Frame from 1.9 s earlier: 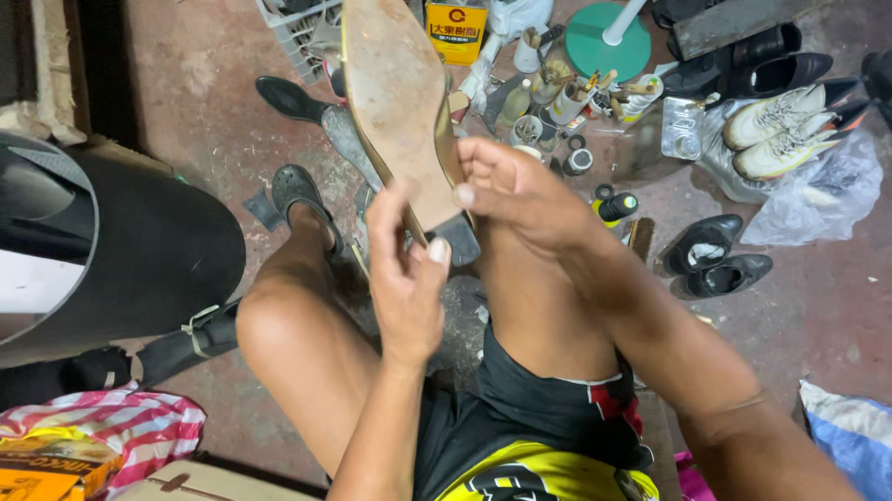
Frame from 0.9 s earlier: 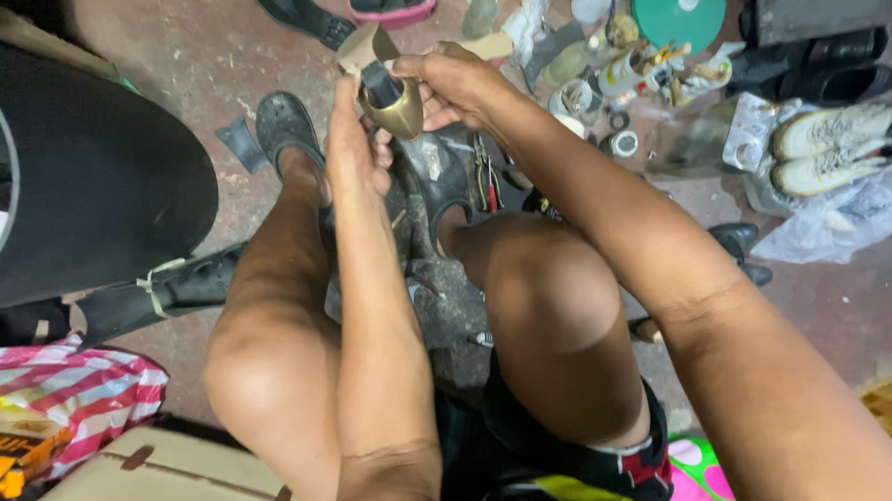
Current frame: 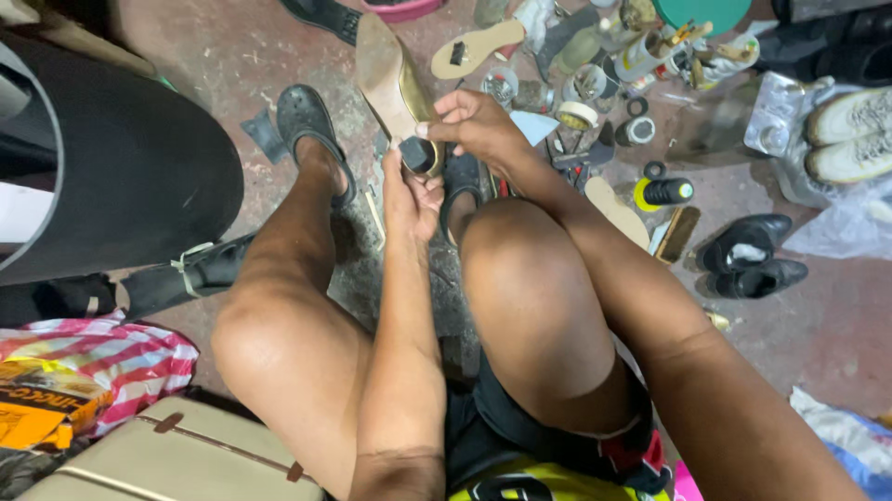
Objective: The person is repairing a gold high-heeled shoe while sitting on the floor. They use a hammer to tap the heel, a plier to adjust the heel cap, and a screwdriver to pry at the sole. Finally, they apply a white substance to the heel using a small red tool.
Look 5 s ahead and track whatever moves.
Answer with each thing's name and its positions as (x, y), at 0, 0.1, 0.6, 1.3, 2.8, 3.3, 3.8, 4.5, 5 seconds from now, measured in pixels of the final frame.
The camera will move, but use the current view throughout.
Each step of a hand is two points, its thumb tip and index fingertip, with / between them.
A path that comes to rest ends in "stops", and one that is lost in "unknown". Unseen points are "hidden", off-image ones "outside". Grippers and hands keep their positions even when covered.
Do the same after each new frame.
gold high-heeled shoe: (397, 97) (389, 97) (393, 88) (388, 94) (366, 106) hidden hidden (404, 95) (397, 94)
cobbler's hammer with wooden handle: hidden hidden hidden hidden (534, 285) hidden hidden (664, 160) (503, 176)
left hand: (388, 146)/(413, 148) (383, 154)/(405, 155) (391, 132)/(418, 137) (452, 175)/(409, 145) (417, 165)/(347, 141) (442, 130)/(338, 105) unknown
right hand: (422, 131)/(430, 117) (416, 132)/(425, 117) (424, 124)/(432, 118) (497, 122)/(495, 130) (582, 298)/(605, 290) unknown

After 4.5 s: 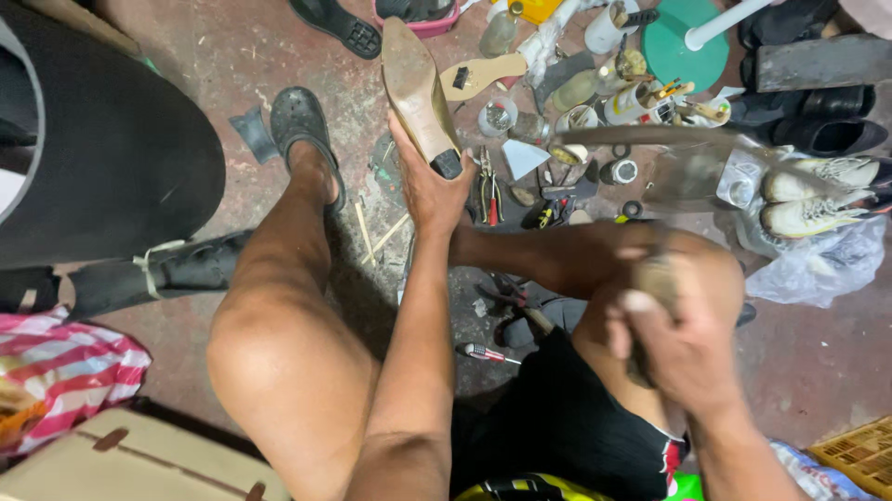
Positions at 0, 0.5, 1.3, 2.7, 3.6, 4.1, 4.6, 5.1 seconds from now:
gold high-heeled shoe: (420, 100) (413, 98) (415, 95) (414, 94) (312, 23) (517, 110) (583, 230) (549, 236)
cobbler's hammer with wooden handle: (658, 202) (507, 193) (502, 196) (505, 212) (609, 162) (827, 289) (871, 395) (766, 357)
left hand: (468, 155)/(383, 114) (459, 153)/(414, 109) (464, 152)/(395, 114) (462, 146)/(395, 105) (329, 49)/(274, 21) (568, 271)/(543, 248) (603, 374)/(587, 363) (567, 363)/(562, 358)
right hand: (635, 295)/(632, 258) (510, 256)/(517, 224) (511, 260)/(516, 230) (504, 258)/(516, 233) (580, 269)/(575, 241) (719, 355)/(725, 321) (644, 418)/(726, 390) (593, 413)/(649, 371)

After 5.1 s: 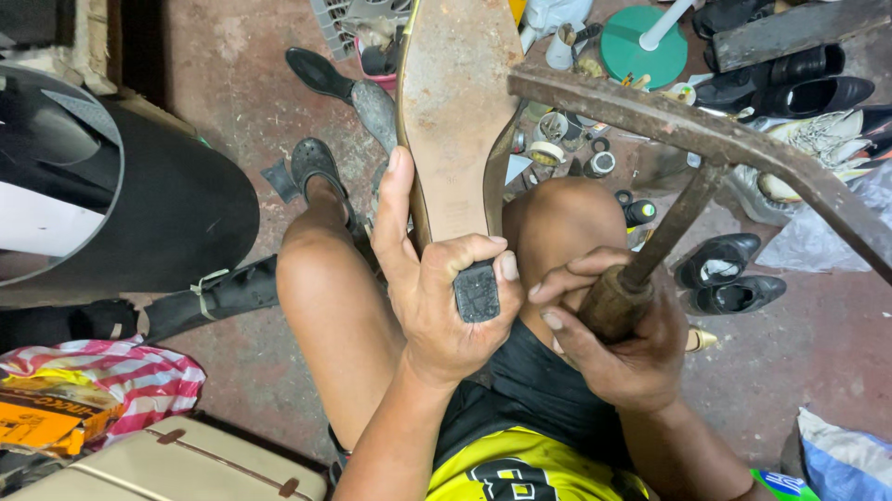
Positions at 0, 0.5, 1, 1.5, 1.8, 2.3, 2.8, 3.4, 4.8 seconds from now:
gold high-heeled shoe: (456, 146) (457, 159) (473, 159) (485, 176) (484, 177) (488, 155) (480, 188) (478, 200) (455, 185)
cobbler's hammer with wooden handle: (672, 225) (651, 224) (674, 268) (590, 208) (561, 202) (501, 224) (613, 192) (709, 286) (676, 264)
left hand: (500, 251)/(487, 238) (498, 261)/(480, 253) (503, 261)/(487, 247) (517, 260)/(488, 248) (513, 257)/(486, 246) (499, 260)/(477, 244) (486, 277)/(473, 271) (487, 302)/(470, 300) (481, 280)/(468, 270)
right hand: (552, 313)/(583, 261) (533, 311)/(565, 261) (529, 289)/(543, 273) (508, 271)/(548, 234) (501, 271)/(539, 227) (494, 269)/(509, 235) (537, 289)/(558, 242) (579, 312)/(619, 275) (625, 311)/(645, 276)

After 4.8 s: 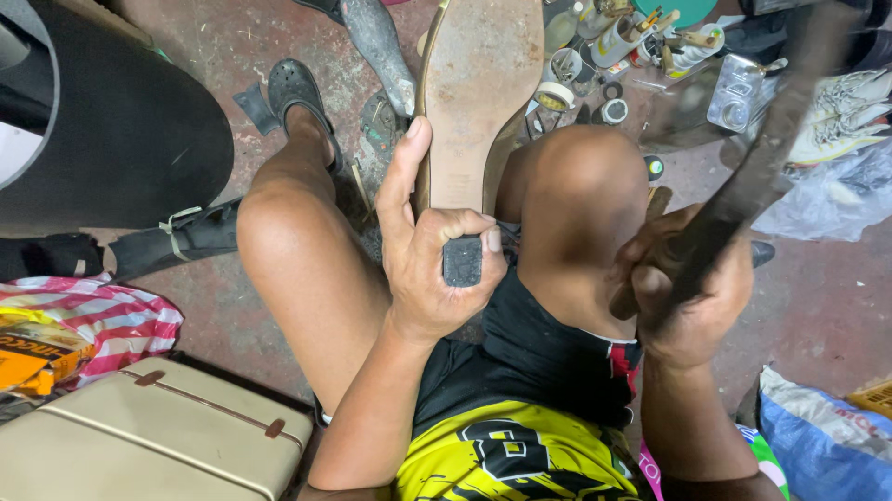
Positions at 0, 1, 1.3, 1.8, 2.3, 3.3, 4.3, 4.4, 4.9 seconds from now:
gold high-heeled shoe: (468, 118) (497, 131) (490, 133) (399, 119) (366, 130) (408, 110) (444, 164) (437, 165) (431, 168)
cobbler's hammer with wooden handle: (718, 223) (676, 281) (686, 252) (547, 276) (532, 265) (543, 272) hidden hidden hidden
yellow-and-black flathead screwdriver: hidden hidden hidden (570, 152) (570, 152) (568, 178) (569, 297) (554, 291) (537, 283)
left hand: (489, 230)/(477, 218) (507, 240)/(493, 234) (499, 242)/(485, 235) (423, 225)/(402, 219) (397, 196)/(380, 185) (430, 202)/(412, 197) (499, 286)/(472, 245) stops
right hand: (645, 271)/(666, 235) (663, 286)/(668, 282) (668, 255)/(673, 256) (579, 306)/(579, 309) (547, 285)/(554, 283) (546, 216)/(542, 228) (587, 407)/(577, 357) (585, 407)/(565, 348) (588, 414)/(558, 351)

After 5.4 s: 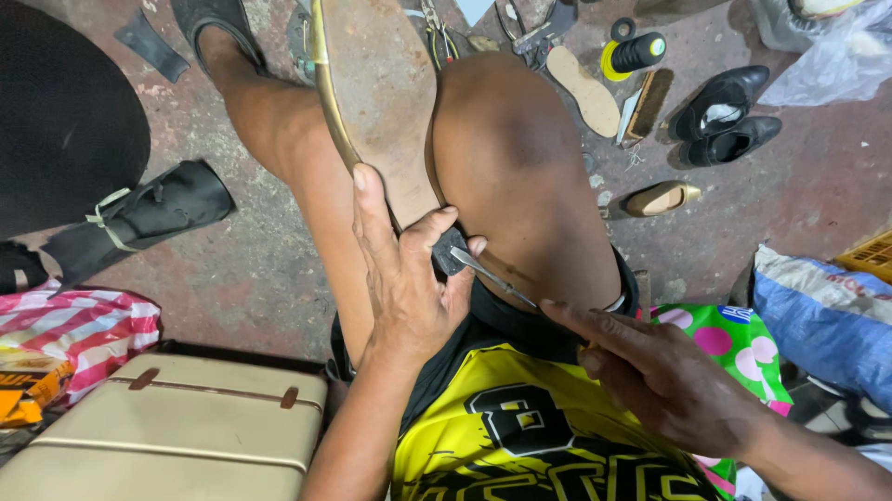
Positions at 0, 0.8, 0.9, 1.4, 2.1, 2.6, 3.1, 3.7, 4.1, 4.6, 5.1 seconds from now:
gold high-heeled shoe: (385, 118) (373, 125) (358, 125) (358, 130) (353, 134) (350, 130) stops
yellow-and-black flathead screwdriver: (555, 316) (512, 299) (494, 296) (481, 288) (462, 270) (467, 273) (470, 267) (508, 275) (508, 263) (491, 265) (497, 265)
left hand: (481, 244)/(442, 206) (497, 285)/(432, 206) (491, 264)/(429, 205) (467, 251)/(434, 219) (458, 248)/(429, 217) (455, 247)/(428, 217) (453, 245)/(423, 214) (469, 252)/(424, 219) (457, 251)/(431, 221) (446, 253)/(425, 222) (454, 266)/(421, 220)
right hand: (596, 370)/(557, 302) (570, 360)/(530, 287) (566, 357)/(526, 284) (569, 360)/(532, 291) (551, 357)/(511, 286) (558, 364)/(520, 295) (544, 356)/(506, 289) (547, 369)/(517, 305) (551, 373)/(518, 300) (540, 366)/(506, 301) (531, 355)/(500, 292)

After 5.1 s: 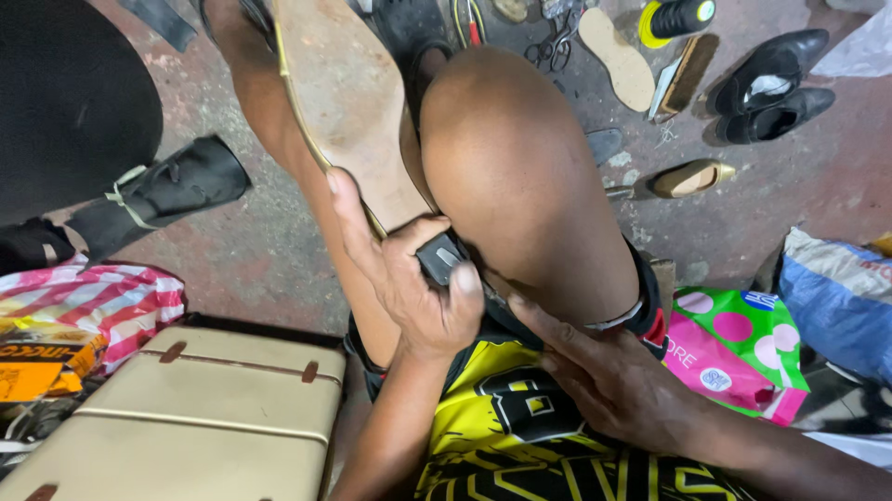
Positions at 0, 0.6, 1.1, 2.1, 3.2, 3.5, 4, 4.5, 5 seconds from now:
gold high-heeled shoe: (354, 122) (378, 150) (387, 155) (375, 155) (551, 280) (524, 213) outside outside outside
yellow-and-black flathead screwdriver: (519, 308) (672, 265) (681, 234) hidden hidden hidden hidden hidden hidden
left hand: (470, 268)/(436, 216) (461, 266)/(435, 243) (453, 264)/(432, 252) (440, 261)/(420, 252) (504, 379)/(504, 258) (459, 244)/(472, 174) outside outside outside
right hand: (548, 357)/(517, 291) (650, 309)/(647, 241) (658, 265)/(649, 217) (640, 193)/(649, 157) (590, 300)/(573, 215) (572, 241)/(514, 167) outside outside outside

